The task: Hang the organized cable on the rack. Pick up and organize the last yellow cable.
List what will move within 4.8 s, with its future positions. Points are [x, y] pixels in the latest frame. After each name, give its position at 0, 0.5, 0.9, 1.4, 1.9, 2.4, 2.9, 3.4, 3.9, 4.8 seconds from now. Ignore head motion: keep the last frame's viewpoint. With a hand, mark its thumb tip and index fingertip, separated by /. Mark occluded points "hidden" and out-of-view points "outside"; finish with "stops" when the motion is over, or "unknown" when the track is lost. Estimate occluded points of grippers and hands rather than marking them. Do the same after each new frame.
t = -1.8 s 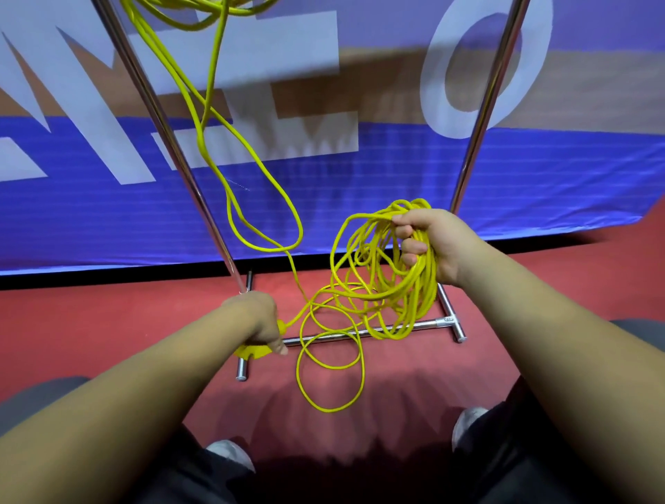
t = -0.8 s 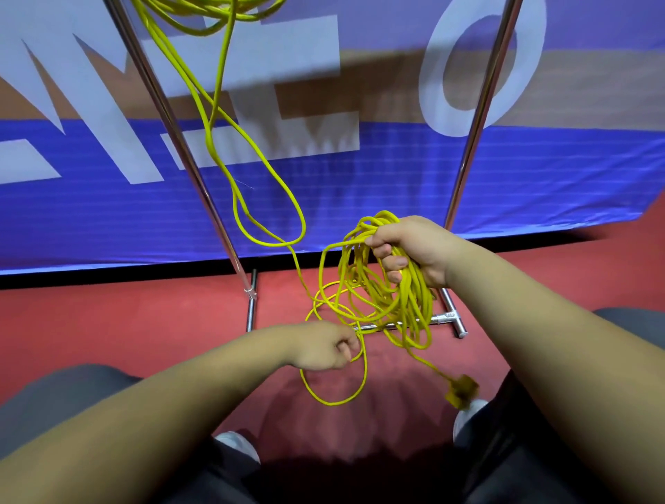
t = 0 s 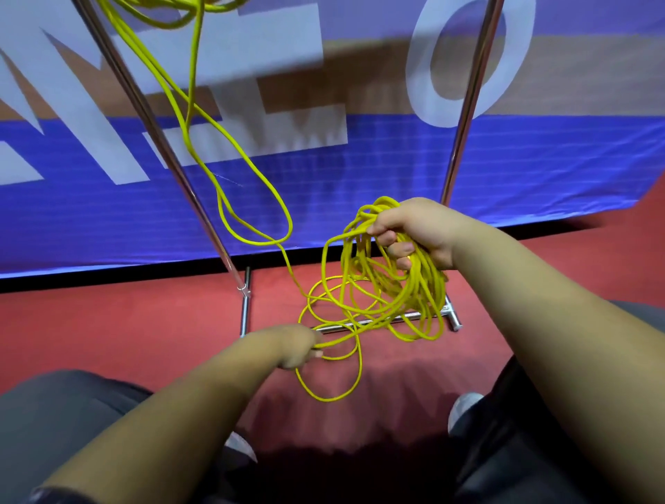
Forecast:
yellow cable with socket block: [389, 268] [385, 281] [386, 281] [342, 280] [336, 281] [346, 267] [349, 242] [346, 225] [364, 153] outside
left hand: [317, 355]/[309, 351] [302, 234]/[285, 240] [294, 240]/[306, 237] [295, 243]/[306, 224] [324, 276]/[319, 208] [332, 253]/[332, 232] [330, 211]/[327, 188] [320, 194]/[320, 175] [326, 114]/[341, 82] outside
right hand: [370, 233]/[386, 228] [361, 245]/[369, 241] [356, 231]/[367, 247] [330, 209]/[313, 252] [329, 265]/[323, 263] [355, 259]/[348, 256] [371, 223]/[367, 194] [381, 201]/[380, 183] [412, 124]/[408, 104] outside

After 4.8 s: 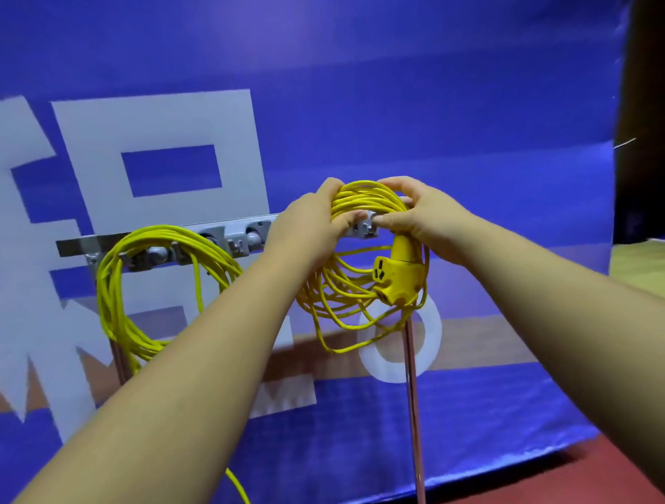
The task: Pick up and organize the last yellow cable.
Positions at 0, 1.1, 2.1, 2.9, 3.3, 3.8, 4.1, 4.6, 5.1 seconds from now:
yellow cable with socket block: [364, 260] [352, 266] [338, 259] stops
yellow cable with plug: [166, 291] [166, 291] [166, 291] [183, 292] [181, 293] [151, 274] [162, 294] [248, 448] outside
left hand: [365, 209]/[342, 198] [333, 227]/[331, 205] [233, 264]/[232, 251] [145, 299]/[112, 308] [123, 291]/[125, 303] [71, 263]/[78, 277] [82, 285]/[82, 295] [199, 418]/[195, 418] outside
right hand: [374, 223]/[375, 189] [380, 225]/[368, 201] [340, 244]/[338, 235] [192, 275]/[228, 251] [182, 256]/[206, 237] [172, 239]/[190, 225] [162, 260]/[170, 241] [237, 434]/[245, 433] [300, 484]/[314, 485]

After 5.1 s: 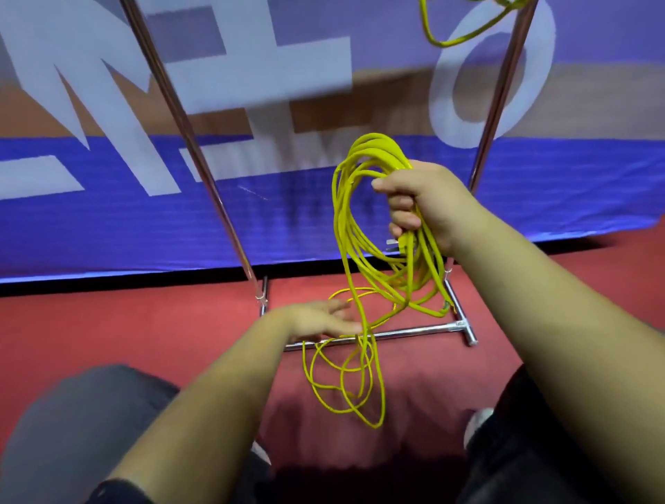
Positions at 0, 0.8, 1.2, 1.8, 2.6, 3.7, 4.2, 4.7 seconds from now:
yellow cable with plug: [387, 227] [420, 223] [422, 233] [418, 227] [400, 228] [418, 234] [430, 251] [418, 262]
left hand: [363, 327]/[351, 308] [312, 270]/[315, 266] [317, 245]/[321, 249] [323, 221]/[324, 224] [336, 299]/[305, 306] [316, 251]/[318, 259] [286, 221]/[286, 215] [281, 186]/[266, 200]
right hand: [375, 186]/[392, 185] [404, 192]/[416, 189] [405, 201]/[414, 205] [411, 190]/[422, 194] [390, 193]/[406, 195] [396, 206]/[409, 205] [410, 220]/[427, 225] [393, 237]/[411, 241]

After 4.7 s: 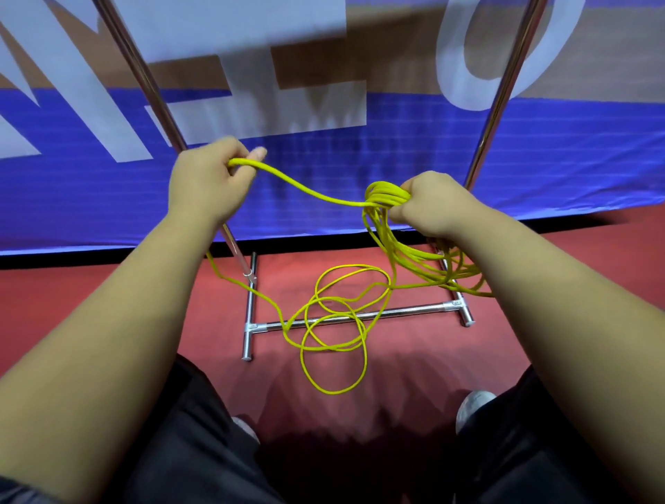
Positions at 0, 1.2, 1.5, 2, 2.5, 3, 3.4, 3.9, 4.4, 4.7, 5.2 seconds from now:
yellow cable with plug: [418, 241] [364, 234] [377, 227] [398, 239] [361, 249] [361, 266] [371, 262] [397, 229] [429, 246] [436, 256] [433, 260]
left hand: [259, 150]/[243, 167] [295, 292]/[301, 257] [298, 317]/[297, 320] [309, 208]/[307, 210] [323, 188]/[325, 189] [310, 195]/[303, 188] [301, 188]/[305, 194] [341, 339]/[347, 294] [333, 221]/[330, 234] [253, 130]/[268, 131] [243, 155]/[257, 166]
right hand: [391, 213]/[411, 217] [351, 189]/[363, 190] [378, 182]/[378, 188] [372, 207]/[389, 218] [340, 208]/[339, 211] [327, 217]/[337, 236] [338, 218]/[345, 225] [413, 157]/[418, 168] [403, 198]/[414, 202] [413, 219]/[421, 225] [409, 216]/[416, 221]

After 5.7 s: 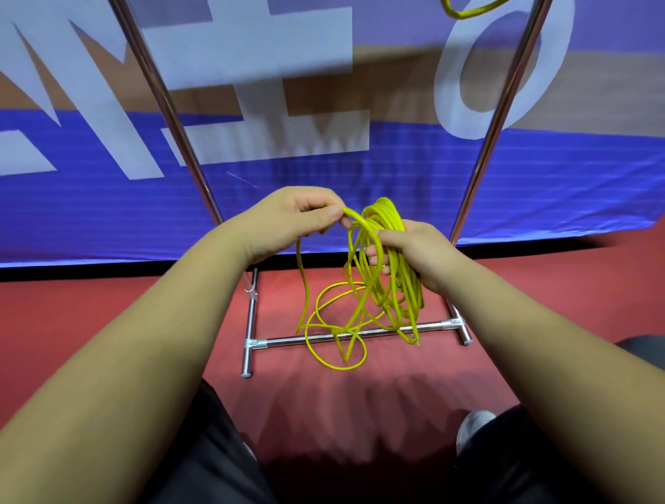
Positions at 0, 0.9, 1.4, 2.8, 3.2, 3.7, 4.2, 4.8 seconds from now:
yellow cable with plug: [384, 270] [380, 299] [408, 306] [416, 272] [370, 305] [381, 304] [388, 305] [393, 266]
left hand: [339, 210]/[348, 224] [269, 159]/[284, 180] [247, 182]/[261, 204] [326, 278]/[359, 274] [328, 251]/[311, 252] [349, 267]/[334, 262] [351, 275]/[345, 263] [272, 297]/[270, 294]
right hand: [371, 235]/[369, 237] [359, 263]/[367, 267] [373, 270]/[395, 278] [391, 218]/[391, 222] [361, 257]/[358, 265] [355, 252]/[360, 269] [357, 264]/[370, 272] [404, 214]/[409, 219]

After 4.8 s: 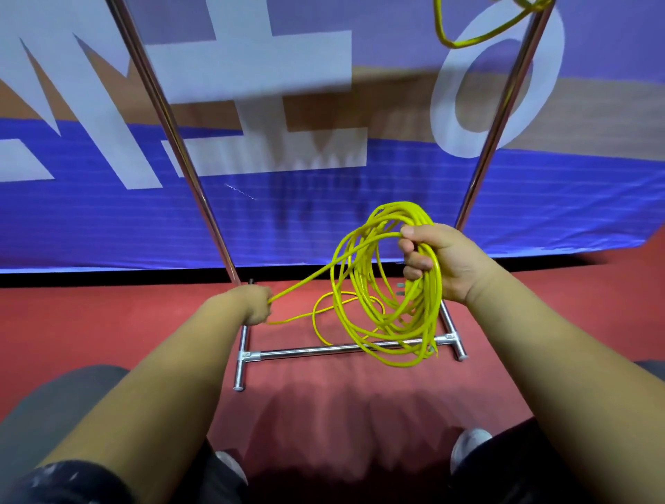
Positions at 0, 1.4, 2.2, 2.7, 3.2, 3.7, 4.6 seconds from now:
yellow cable with plug: [389, 283] [428, 277] [375, 329] [376, 325] [391, 315] [394, 314] [399, 285]
left hand: [267, 310]/[265, 307] [289, 252]/[269, 260] [315, 282]/[303, 282] [356, 282]/[333, 274] [255, 276]/[246, 281] [261, 221]/[269, 240] [248, 280]/[236, 308]
right hand: [400, 232]/[404, 238] [429, 218]/[432, 221] [362, 278]/[365, 288] [353, 276]/[359, 292] [385, 266]/[378, 272] [384, 253]/[380, 273] [411, 219]/[421, 226]

